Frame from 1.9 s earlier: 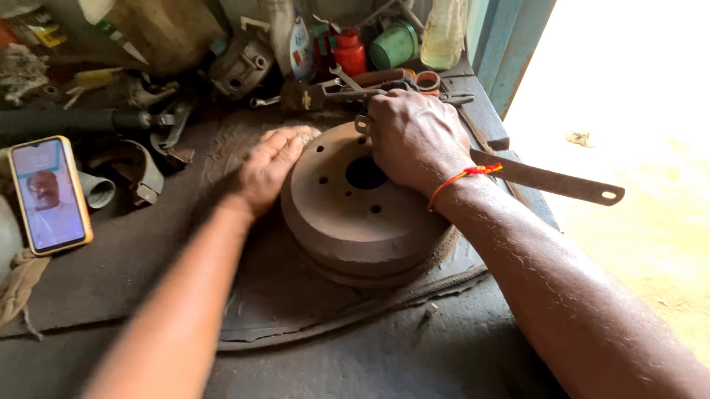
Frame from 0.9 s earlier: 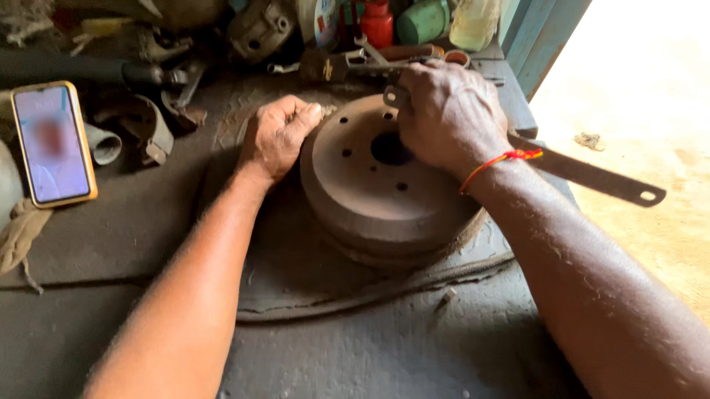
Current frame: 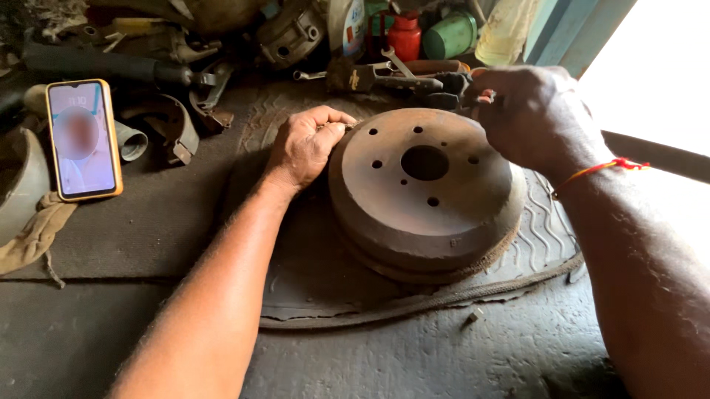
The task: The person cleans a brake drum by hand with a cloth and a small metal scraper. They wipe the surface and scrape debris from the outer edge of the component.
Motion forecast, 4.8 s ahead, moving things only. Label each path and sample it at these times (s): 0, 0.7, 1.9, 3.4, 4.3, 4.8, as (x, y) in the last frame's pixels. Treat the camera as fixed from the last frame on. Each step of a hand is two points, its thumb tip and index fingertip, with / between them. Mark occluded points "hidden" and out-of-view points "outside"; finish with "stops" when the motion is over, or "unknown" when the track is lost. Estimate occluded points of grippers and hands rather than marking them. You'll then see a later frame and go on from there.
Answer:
long flat metal scraper blade: (627, 149) (592, 151) (597, 151) (492, 132) (478, 128) (600, 87)
right hand: (479, 101)/(470, 95) (460, 105)/(451, 100) (452, 112)/(446, 103) (492, 126)/(494, 122) (491, 126)/(493, 117) (460, 125)/(463, 111)

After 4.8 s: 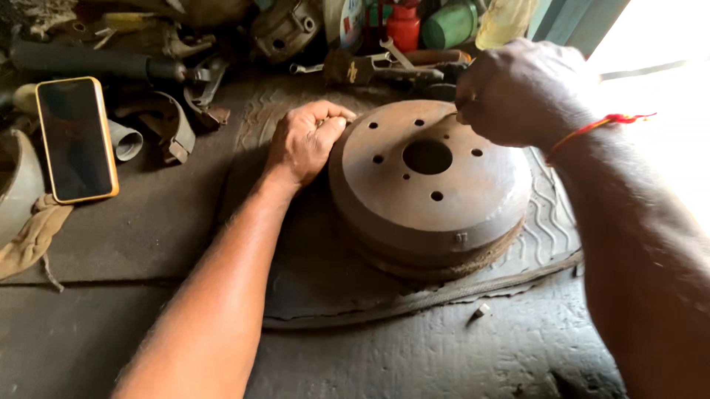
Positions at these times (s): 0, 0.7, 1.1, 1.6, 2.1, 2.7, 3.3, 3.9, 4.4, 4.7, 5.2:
long flat metal scraper blade: (616, 75) (610, 31) (593, 31) (655, 65) (630, 39) (649, 50) (669, 63) (697, 141) (522, 185) (504, 190) (520, 170)
right hand: (465, 114)/(468, 99) (457, 97)/(460, 91) (486, 95)/(486, 96) (498, 119)/(511, 137) (470, 102)/(485, 107) (454, 86)/(467, 95) (494, 141)/(518, 145) (488, 188)/(487, 176) (535, 210)/(500, 196) (531, 217)/(501, 198) (527, 196)/(508, 187)

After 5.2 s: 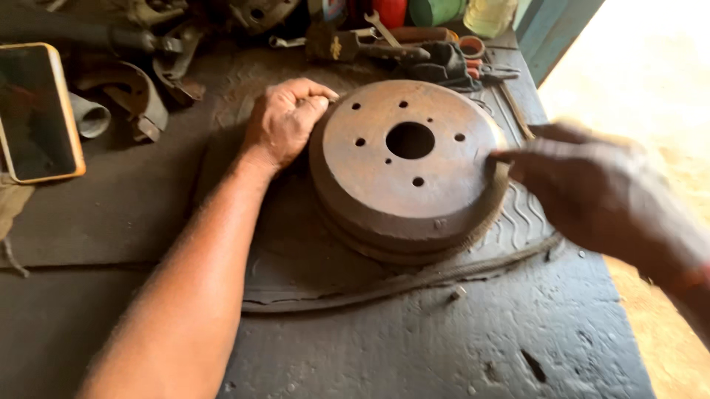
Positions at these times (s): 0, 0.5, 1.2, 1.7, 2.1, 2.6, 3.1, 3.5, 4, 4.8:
long flat metal scraper blade: (499, 158) (484, 174) (464, 154) (471, 171) (465, 156) (435, 200) (623, 167) (595, 160) (386, 210) (382, 195)
dirty brown wad of cloth: (309, 100) (313, 99) hidden hidden hidden (315, 100) (312, 99) (309, 101) (314, 97) (325, 92)
left hand: (322, 100)/(333, 96) (326, 99)/(336, 97) (338, 98)/(346, 93) (337, 98)/(347, 93) (340, 96)/(350, 93) (329, 98)/(340, 96) (328, 99)/(337, 96) (322, 103)/(331, 101) (323, 100)/(332, 100) (336, 96)/(342, 93)
right hand: (504, 183)/(487, 174) (501, 187)/(480, 177) (482, 154)/(478, 154) (486, 172)/(475, 164) (486, 164)/(465, 157) (448, 212)/(438, 197) (441, 205)/(444, 206) (416, 194)/(426, 199) (388, 224)/(386, 203) (391, 200)/(390, 190)

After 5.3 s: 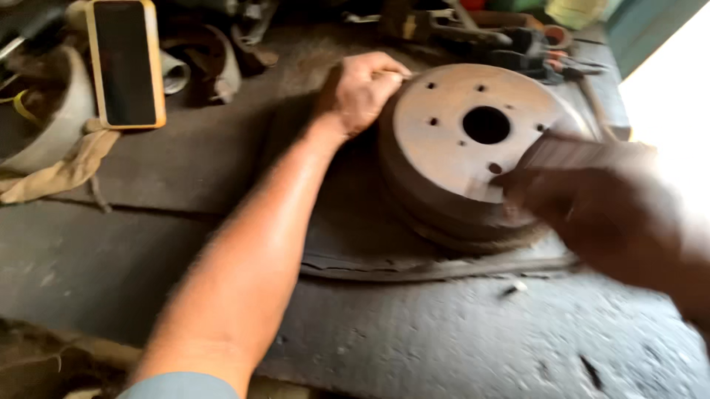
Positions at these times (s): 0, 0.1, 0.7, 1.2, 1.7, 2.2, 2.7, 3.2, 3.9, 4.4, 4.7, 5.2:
long flat metal scraper blade: (538, 98) (551, 85) (572, 107) (572, 108) (576, 113) (575, 114) (577, 108) (699, 304) (699, 300) (691, 296) (688, 297) (702, 295)
dirty brown wad of cloth: (385, 74) (382, 71) (475, 56) (521, 189) (594, 123) (493, 64) (516, 169) (570, 101) (509, 167) (554, 93) (436, 58) (390, 70)
left hand: (400, 75)/(407, 75) (374, 70)/(383, 68) (471, 66)/(472, 54) (499, 196)/(507, 209) (581, 130)/(605, 130) (475, 59)/(483, 64) (512, 174)/(520, 180) (547, 87)/(568, 87) (496, 177)/(507, 174) (541, 78)/(549, 86) (416, 57)/(419, 56) (385, 74)/(388, 71)
right hand: (507, 190)/(488, 193) (569, 120)/(568, 110) (583, 114)/(594, 100) (588, 113)/(595, 103) (591, 114)/(601, 102) (589, 117)/(599, 106) (585, 118)/(601, 103) (592, 118)/(604, 104) (588, 118)/(603, 100) (582, 118)/(596, 100) stops

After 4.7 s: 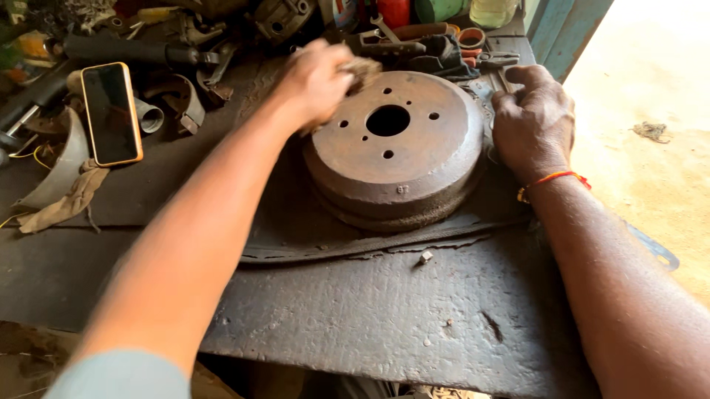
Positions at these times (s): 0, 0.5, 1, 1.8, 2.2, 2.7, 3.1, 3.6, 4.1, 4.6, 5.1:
rusty brake drum: (394, 150) (394, 150) (394, 150) (394, 150) (394, 150) (394, 150) (394, 150) (394, 150) (394, 150) (380, 138) (379, 141)
long flat metal scraper blade: (649, 246) (660, 241) (665, 243) (486, 86) (496, 66) (451, 122) (427, 151) (511, 96) (690, 235) (644, 268) (632, 258)
dirty brown wad of cloth: (359, 73) (316, 93) (313, 94) (317, 90) (311, 86) (315, 89) (317, 87) (314, 70) (361, 116) (368, 102) (305, 92)
left hand: (340, 76)/(346, 75) (311, 97)/(316, 94) (306, 98)/(313, 96) (308, 90)/(313, 87) (303, 89)/(307, 85) (306, 90)/(309, 86) (309, 89)/(312, 89) (306, 81)/(304, 68) (372, 134)/(366, 109) (389, 113)/(368, 118) (434, 117)/(367, 123)
right hand: (500, 95)/(512, 75) (495, 94)/(509, 73) (492, 96)/(503, 73) (495, 97)/(507, 73) (505, 89)/(507, 71) (455, 124)/(446, 117) (431, 146)/(421, 133) (497, 111)/(498, 77) (497, 153)/(492, 147) (479, 185)/(474, 166) (489, 163)/(498, 147)

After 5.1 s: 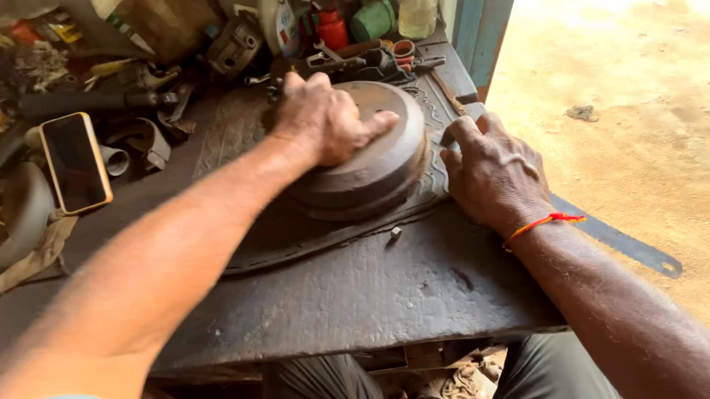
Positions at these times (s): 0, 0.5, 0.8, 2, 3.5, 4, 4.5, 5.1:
rusty brake drum: (348, 150) (301, 136) (304, 132) (311, 132) stops
long flat metal scraper blade: (571, 214) (556, 199) (544, 172) (508, 132) hidden (480, 250) (471, 234) (482, 257)
dirty brown wad of cloth: (274, 111) (291, 108) (300, 107) (303, 112) (312, 111) (296, 102) (299, 102) (301, 103)
left hand: (392, 120)/(335, 134) (318, 92)/(293, 107) (299, 71)/(287, 103) (298, 70)/(285, 99) (315, 86)/(300, 106) (321, 92)/(303, 104) stops
right hand: (444, 152)/(450, 138) (430, 165)/(426, 146) (422, 141)/(421, 140) (395, 94)/(388, 77) (390, 155)/(388, 148) (393, 155)/(392, 145) (404, 154)/(395, 151) (391, 160)/(388, 155)

